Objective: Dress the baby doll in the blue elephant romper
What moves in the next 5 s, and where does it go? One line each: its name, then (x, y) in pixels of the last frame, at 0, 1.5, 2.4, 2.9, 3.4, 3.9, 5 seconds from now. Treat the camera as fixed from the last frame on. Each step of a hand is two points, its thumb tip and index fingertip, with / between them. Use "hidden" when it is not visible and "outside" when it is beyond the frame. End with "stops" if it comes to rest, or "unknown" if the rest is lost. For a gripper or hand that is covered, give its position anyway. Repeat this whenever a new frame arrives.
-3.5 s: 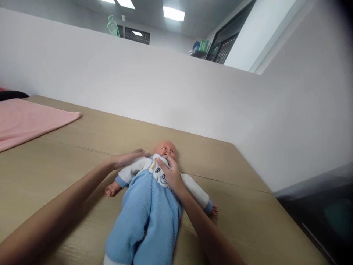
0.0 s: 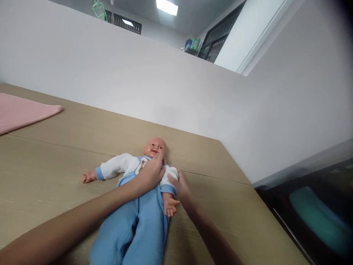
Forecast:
left hand: (160, 167)/(165, 163) (130, 179)/(125, 182) outside/(105, 244) unknown
right hand: (165, 177)/(168, 167) (171, 180)/(169, 183) outside/(129, 257) outside outside/(179, 259) outside/(162, 263) (169, 191)/(169, 188)

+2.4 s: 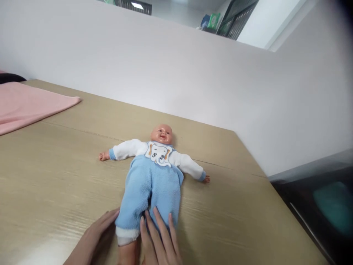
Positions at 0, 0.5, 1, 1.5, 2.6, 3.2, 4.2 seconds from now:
right hand: (142, 243)/(138, 221) (141, 240)/(131, 231) (165, 260)/(182, 231) outside/(167, 233) (176, 175)/(175, 172) (172, 167)/(177, 165) (193, 176)/(197, 160)

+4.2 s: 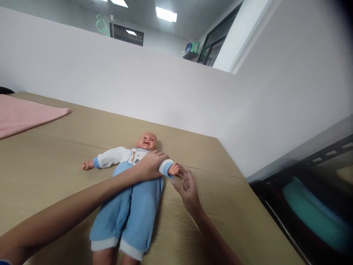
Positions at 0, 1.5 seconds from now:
baby doll in blue elephant romper: (138, 179) (116, 163)
left hand: (167, 170)/(167, 165) (104, 130)/(123, 134)
right hand: (173, 178)/(178, 164) (124, 171)/(125, 169)

